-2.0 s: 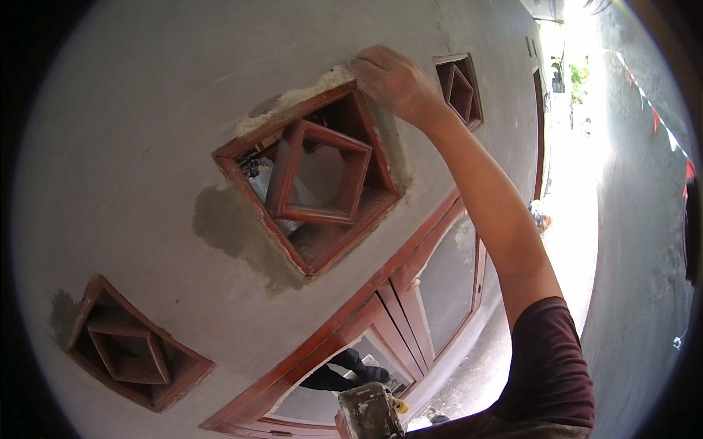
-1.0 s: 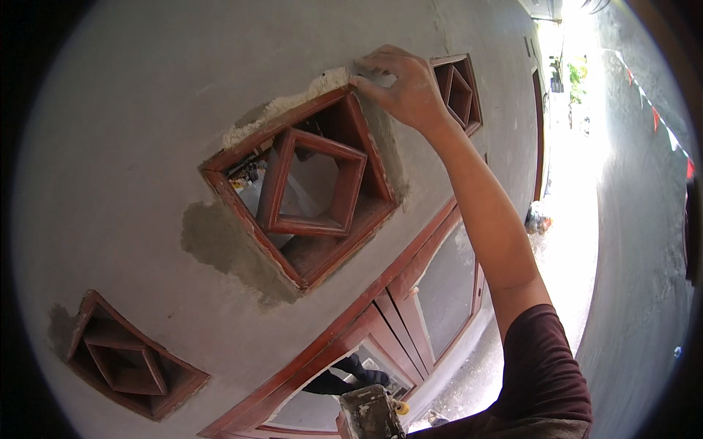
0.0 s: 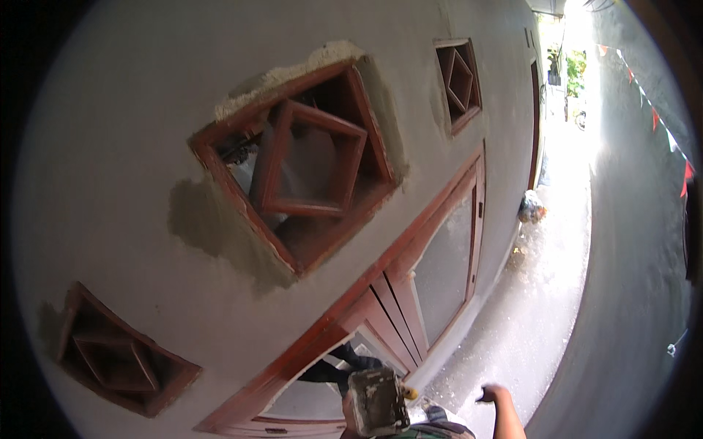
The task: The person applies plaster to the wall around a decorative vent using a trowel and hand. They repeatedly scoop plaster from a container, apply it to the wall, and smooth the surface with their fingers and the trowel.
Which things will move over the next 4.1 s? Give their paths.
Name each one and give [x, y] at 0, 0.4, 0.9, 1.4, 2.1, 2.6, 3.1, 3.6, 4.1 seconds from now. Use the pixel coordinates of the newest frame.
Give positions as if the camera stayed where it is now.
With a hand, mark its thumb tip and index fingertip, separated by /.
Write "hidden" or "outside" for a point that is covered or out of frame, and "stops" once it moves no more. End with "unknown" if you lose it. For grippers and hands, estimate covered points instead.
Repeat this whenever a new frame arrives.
plaster-smeared rectangular plastic container: [378, 402] [394, 383] [389, 391] [393, 390] [395, 391] [395, 395] [371, 397] [375, 398] [381, 398]
yellow-handled putty knife: [410, 393] [430, 368] [419, 372] [423, 380] [425, 378] [425, 382] [398, 381] [401, 384] [410, 387]
left hand: [352, 384]/[391, 377] [357, 367]/[398, 356] [353, 386]/[391, 367] [371, 378]/[401, 368] [369, 378]/[406, 367] [369, 384]/[394, 372] [338, 389]/[365, 373] [342, 387]/[369, 377] [348, 381]/[378, 374]
right hand: [474, 404]/[479, 388] [458, 334]/[459, 319] [431, 423]/[429, 394] [412, 433]/[397, 420] [410, 427]/[401, 407] [370, 145]/[375, 120] [272, 117]/[298, 79] [335, 66]/[354, 48] [270, 99]/[322, 48]

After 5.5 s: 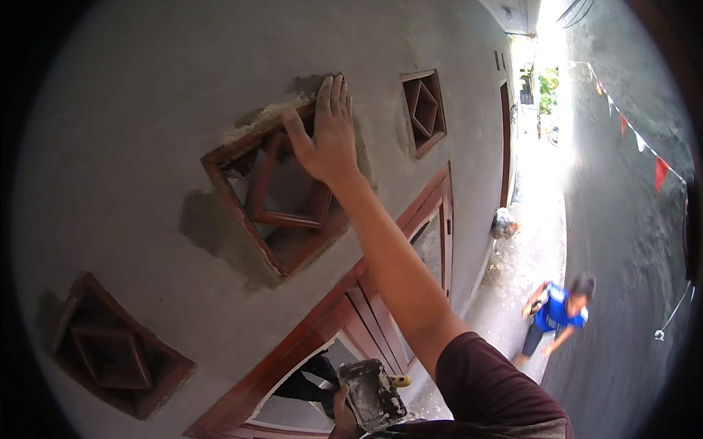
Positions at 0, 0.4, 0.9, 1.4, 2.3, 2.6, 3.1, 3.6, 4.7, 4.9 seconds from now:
plaster-smeared rectangular plastic container: [372, 395] [376, 393] [363, 399] stops
yellow-handled putty knife: [399, 381] [404, 381] [389, 386] [385, 387] [385, 388] [389, 388] [389, 387] [383, 390] [391, 390] [388, 388]
left hand: [340, 385]/[368, 373] [345, 381]/[371, 370] [330, 390]/[355, 379] [325, 392]/[347, 380] [324, 393]/[354, 380] [328, 392]/[355, 381] [328, 391]/[354, 380] [323, 399]/[350, 385] [330, 395]/[356, 383] [329, 394]/[357, 380]
right hand: [282, 114]/[333, 80] [322, 106]/[344, 88] [295, 114]/[349, 102] [282, 106]/[335, 99] [254, 128]/[312, 98] [274, 114]/[317, 94] [272, 120]/[323, 90] [254, 138]/[317, 74] [241, 136]/[312, 78] [206, 182]/[269, 100]

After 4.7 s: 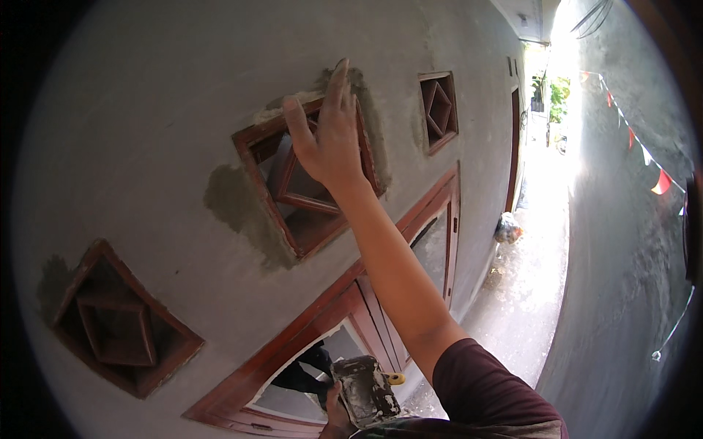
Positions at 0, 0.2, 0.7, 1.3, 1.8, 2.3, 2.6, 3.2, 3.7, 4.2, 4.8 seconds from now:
plaster-smeared rectangular plastic container: [366, 391] [364, 391] [363, 392] [366, 394] [367, 391] [368, 391] [368, 394] [357, 398] [363, 395] [354, 396] [374, 364]
yellow-handled putty knife: [393, 380] [391, 377] [390, 379] [394, 380] [398, 380] [399, 377] [398, 380] [385, 381] [392, 380] [383, 378] [397, 339]
left hand: [333, 382]/[359, 371] [332, 380]/[361, 368] [330, 383]/[357, 372] [332, 381]/[361, 371] [335, 377]/[368, 368] [334, 378]/[365, 367] [335, 382]/[365, 370] [321, 388]/[353, 376] [329, 384]/[357, 372] [317, 387]/[347, 370] [337, 350]/[370, 337]
right hand: [275, 116]/[344, 69] [235, 158]/[303, 85] [385, 106]/[368, 74] [397, 209]/[442, 144] [475, 282]/[470, 196] [432, 226]/[414, 162] [325, 107]/[329, 79] [277, 139]/[324, 85] [235, 160]/[300, 88] [475, 227]/[385, 214] [391, 434]/[394, 382]

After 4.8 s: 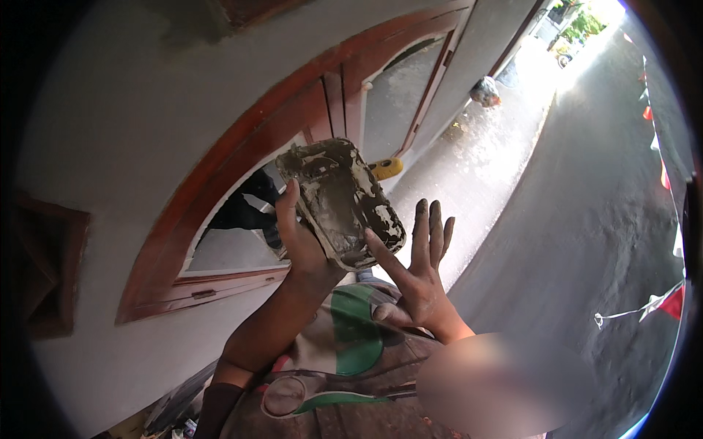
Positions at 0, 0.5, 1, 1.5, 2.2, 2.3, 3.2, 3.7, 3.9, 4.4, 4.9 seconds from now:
plaster-smeared rectangular plastic container: [343, 204] [343, 199] [342, 233] [327, 222] [325, 228] [327, 229] [324, 244] [320, 237] [320, 239] [316, 244] [305, 250]
yellow-handled putty knife: [381, 170] [390, 158] [394, 199] [423, 196] [385, 211] [382, 208] [362, 210] [353, 212] [352, 216] [354, 224] [351, 227]
left hand: [288, 180]/[339, 161] [276, 180]/[331, 152] [279, 226]/[327, 199] [285, 209]/[317, 188] [297, 211]/[309, 180] [298, 214]/[311, 180] [299, 231]/[321, 207] [292, 220]/[316, 213] [295, 226]/[312, 200] [288, 237]/[307, 198] [268, 223]/[302, 204]
right hand: [367, 319]/[370, 236] [405, 318]/[419, 241] [393, 211]/[385, 193] [462, 201]/[455, 186] [397, 223]/[396, 211] [396, 217]/[393, 206] [378, 221]/[372, 202] [365, 224]/[361, 203] [365, 226]/[358, 213] [366, 232]/[358, 218] [360, 236]/[354, 220]

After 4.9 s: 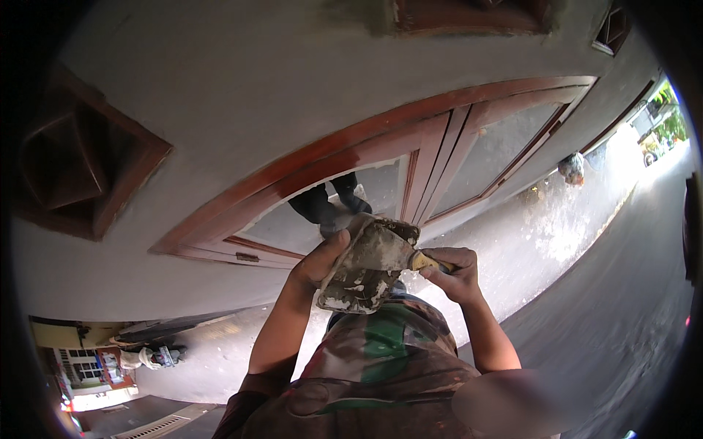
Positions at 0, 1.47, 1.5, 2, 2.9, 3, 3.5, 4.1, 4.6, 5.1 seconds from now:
plaster-smeared rectangular plastic container: [367, 264] [409, 232] [410, 232] [409, 241] [356, 231] [357, 225] [367, 206] [365, 199] [395, 216] [401, 217]
yellow-handled putty knife: [416, 260] [505, 312] [505, 306] [475, 282] [434, 289] [429, 290] [436, 296] [494, 315] [455, 301] [469, 294]
left hand: [344, 227]/[380, 220] [351, 204]/[417, 190] [352, 205]/[417, 191] [354, 210]/[412, 201] [309, 230]/[364, 205] [307, 230]/[362, 205] [342, 216]/[337, 167] [359, 216]/[342, 160] [340, 186]/[393, 178] [369, 182]/[409, 190]
right hand: [421, 272]/[421, 255] [516, 322]/[517, 296] [514, 318]/[515, 291] [492, 291]/[480, 272] [450, 298]/[435, 283] [446, 298]/[431, 285] [456, 313]/[453, 285] [505, 319]/[500, 312] [484, 311]/[470, 297] [495, 301]/[472, 282]

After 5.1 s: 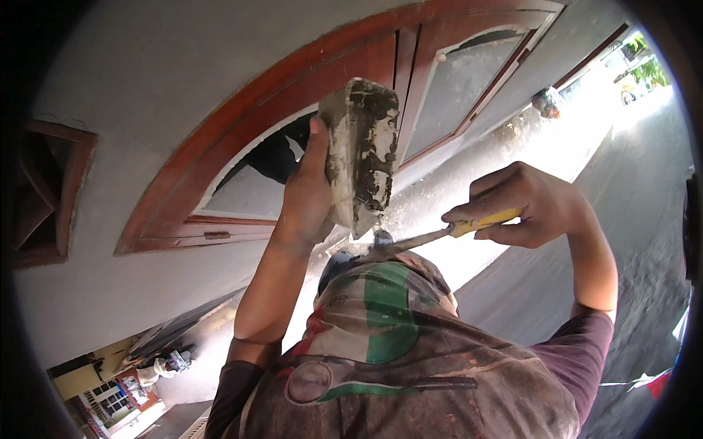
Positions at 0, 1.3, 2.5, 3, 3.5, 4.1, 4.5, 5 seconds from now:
plaster-smeared rectangular plastic container: [359, 154] [363, 217] [359, 205] [361, 204] [369, 202] [366, 205] [365, 206] [368, 213]
left hand: [314, 120]/[365, 125] [329, 184]/[371, 187] [326, 170]/[372, 175] [326, 172]/[370, 174] [337, 170]/[379, 175] [330, 174]/[373, 177] [333, 175]/[376, 180] [335, 180]/[379, 185]

